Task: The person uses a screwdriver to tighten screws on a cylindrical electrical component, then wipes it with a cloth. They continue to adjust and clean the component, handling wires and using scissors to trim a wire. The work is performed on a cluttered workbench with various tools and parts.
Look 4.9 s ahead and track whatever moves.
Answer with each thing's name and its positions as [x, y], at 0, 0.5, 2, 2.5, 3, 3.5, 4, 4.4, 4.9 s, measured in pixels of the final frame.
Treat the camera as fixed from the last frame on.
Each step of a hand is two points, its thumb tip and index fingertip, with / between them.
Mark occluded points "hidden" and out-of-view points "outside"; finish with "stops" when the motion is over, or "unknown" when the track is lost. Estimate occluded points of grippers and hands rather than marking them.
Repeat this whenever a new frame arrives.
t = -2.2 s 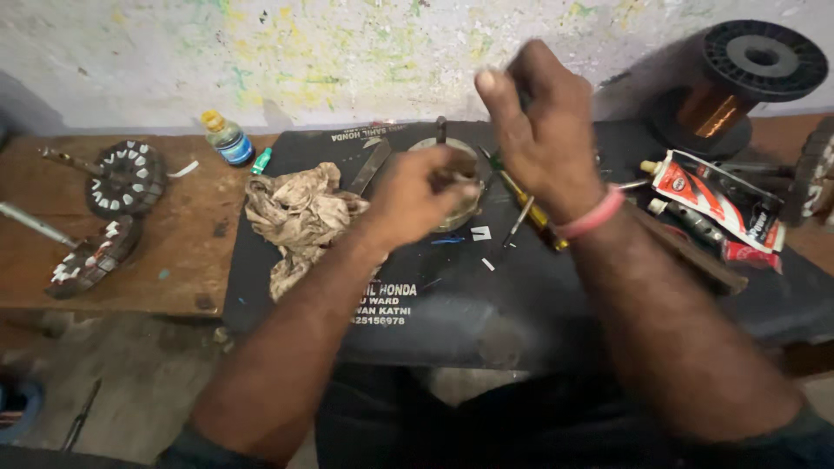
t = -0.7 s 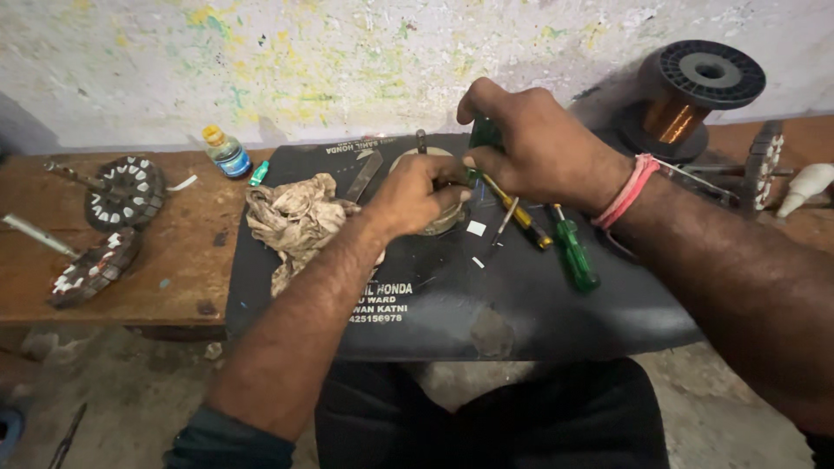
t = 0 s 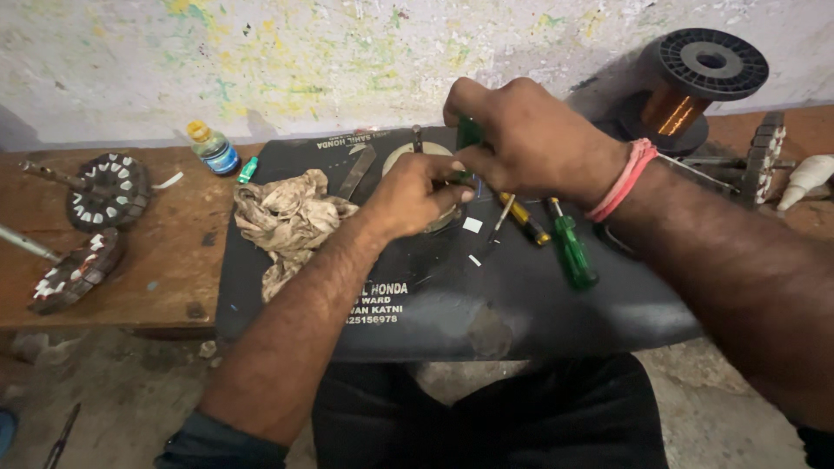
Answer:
dark green-handled screwdriver: [468, 146] [475, 139] [492, 132] [595, 201] [524, 151] [489, 146] [490, 141] [494, 146] [478, 151]
left hand: [469, 196]/[468, 186] [474, 199]/[467, 184] [448, 187]/[435, 150] [437, 207]/[421, 110] [466, 182]/[465, 164] [475, 191]/[479, 180] [478, 190]/[483, 176] [485, 188]/[473, 185] [477, 187]/[479, 175]
right hand: [463, 158]/[457, 117] [442, 95]/[461, 139] [457, 100]/[479, 112] [561, 201]/[590, 182] [507, 165]/[521, 116] [488, 157]/[479, 120] [482, 156]/[477, 115] [474, 91]/[456, 108] [472, 76]/[477, 105]

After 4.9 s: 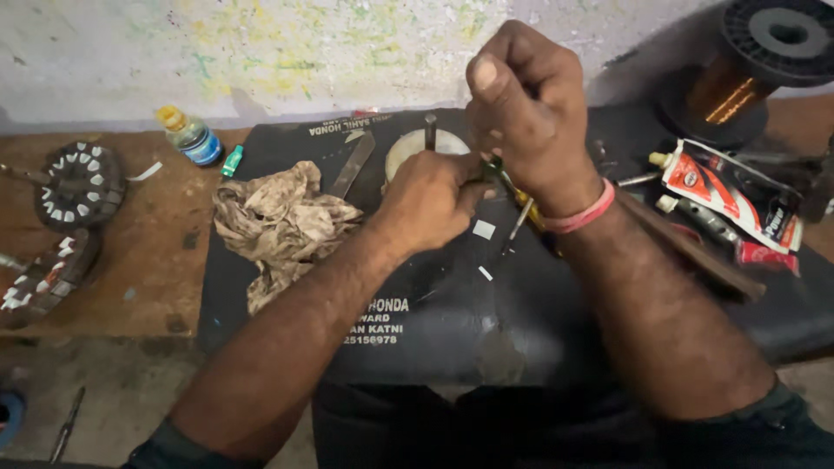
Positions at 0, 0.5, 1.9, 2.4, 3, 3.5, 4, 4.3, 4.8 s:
dark green-handled screwdriver: [493, 156] hidden [501, 140] [513, 131] [486, 149] [481, 157] [486, 156] [485, 142] hidden
right hand: [486, 64]/[493, 97] [490, 42]/[510, 84] [502, 133]/[483, 101] [481, 128]/[509, 85] [486, 58]/[527, 119] [482, 56]/[487, 108] [503, 21]/[504, 88] [462, 62]/[479, 98] [504, 167]/[491, 127]

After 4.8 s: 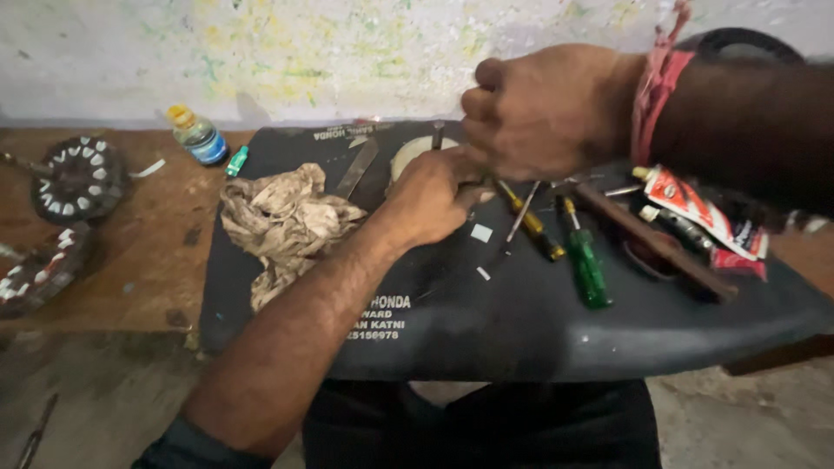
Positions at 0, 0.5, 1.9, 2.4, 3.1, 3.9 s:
cylindrical metal motor with shaft and wires: [429, 176] [423, 171] [441, 190] stops
left hand: [488, 192]/[491, 179] [486, 193]/[491, 181] [446, 151]/[424, 146] [451, 145]/[436, 139] [447, 153]/[424, 137] [445, 148]/[453, 108]
right hand: [504, 171]/[492, 134] [499, 174]/[529, 143] [496, 293]/[500, 285] stops

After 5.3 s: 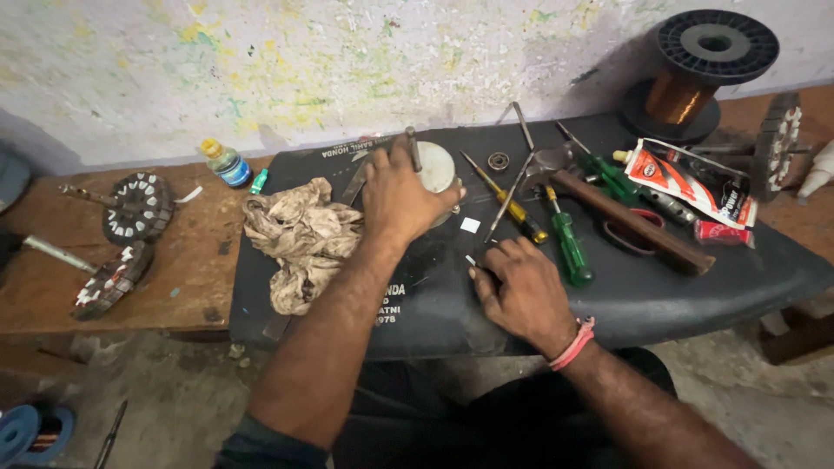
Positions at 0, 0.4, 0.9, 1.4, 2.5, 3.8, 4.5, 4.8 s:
cylindrical metal motor with shaft and wires: [425, 180] [395, 191] [422, 184] [430, 183] [420, 176] [405, 177] stops
left hand: [458, 190]/[395, 142] [389, 204]/[365, 152] [393, 183]/[405, 150] [395, 179]/[398, 160] [426, 182]/[390, 120] [419, 201]/[371, 138] [435, 173]/[439, 163] [438, 174]/[436, 160]
right hand: [476, 275]/[489, 273] [480, 274]/[493, 271] [478, 274]/[489, 271] [484, 277]/[500, 275] [484, 274]/[497, 274] [455, 167]/[453, 172] [466, 165]/[468, 171] [516, 156]/[510, 156]

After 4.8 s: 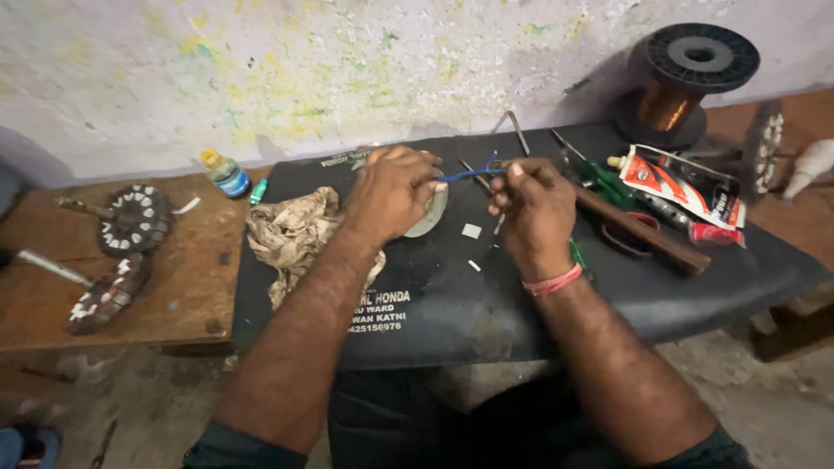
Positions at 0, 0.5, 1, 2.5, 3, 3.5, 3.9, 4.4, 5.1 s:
yellow-handled screwdriver: [522, 220] [522, 220] [522, 220] [522, 220] [522, 220] [522, 220] [507, 212] [657, 134] [543, 255]
wooden-handled hammer: [618, 216] [608, 211] [643, 188] [604, 209] stops
scissors with red and black handles: [618, 227] [618, 227] [618, 227] [578, 169] [518, 208] [495, 232] [480, 239] [465, 229] [474, 238]
left hand: [439, 187]/[437, 174] [437, 189]/[427, 176] [438, 175]/[426, 174] [546, 216]/[532, 198] [520, 260]/[508, 253] [484, 257]/[468, 247] [464, 263]/[448, 251] [451, 247]/[444, 230] [466, 257]/[457, 260]
right hand: [515, 169]/[510, 169] [603, 227]/[626, 206] [637, 185]/[638, 172] [550, 219]/[541, 199] [509, 253]/[503, 252] [541, 230]/[540, 217] [520, 228]/[525, 200] [718, 123]/[715, 113] [585, 279]/[578, 254]

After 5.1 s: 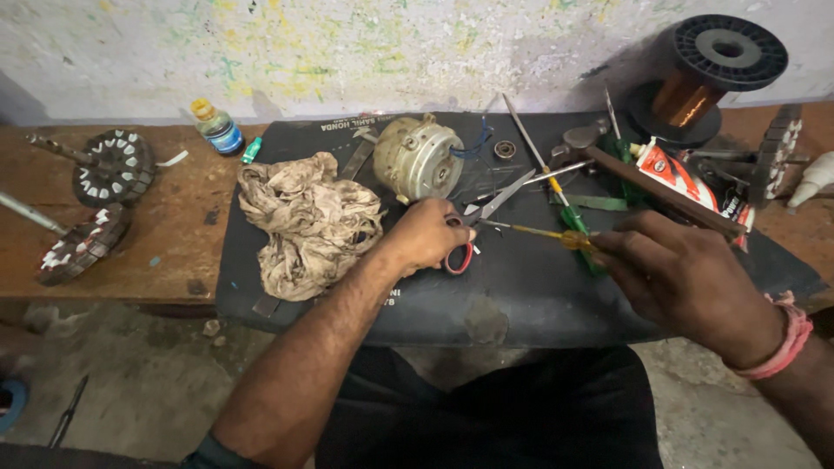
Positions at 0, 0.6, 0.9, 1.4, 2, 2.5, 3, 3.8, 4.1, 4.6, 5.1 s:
yellow-handled screwdriver: [567, 237] [564, 222] [555, 235] [571, 232] [558, 215] [560, 233] [545, 210] [554, 237] [647, 190] [625, 213] [625, 213]
left hand: [469, 235]/[459, 237] [471, 238]/[460, 231] [470, 237]/[457, 238] [471, 237]/[456, 237] [470, 235]/[452, 228] [471, 230]/[453, 214] [470, 234]/[450, 231] [468, 231]/[450, 225] [465, 231]/[453, 232] [473, 250]/[468, 238] [485, 252]/[477, 239]
right hand: [599, 267]/[596, 241] [584, 239]/[554, 209] [576, 259]/[548, 235] [581, 261]/[553, 238] [564, 228]/[551, 219] [577, 249]/[567, 230] [576, 224]/[579, 196] [554, 242]/[575, 239] [654, 244]/[664, 216] [550, 255]/[562, 223] [484, 263]/[488, 255]

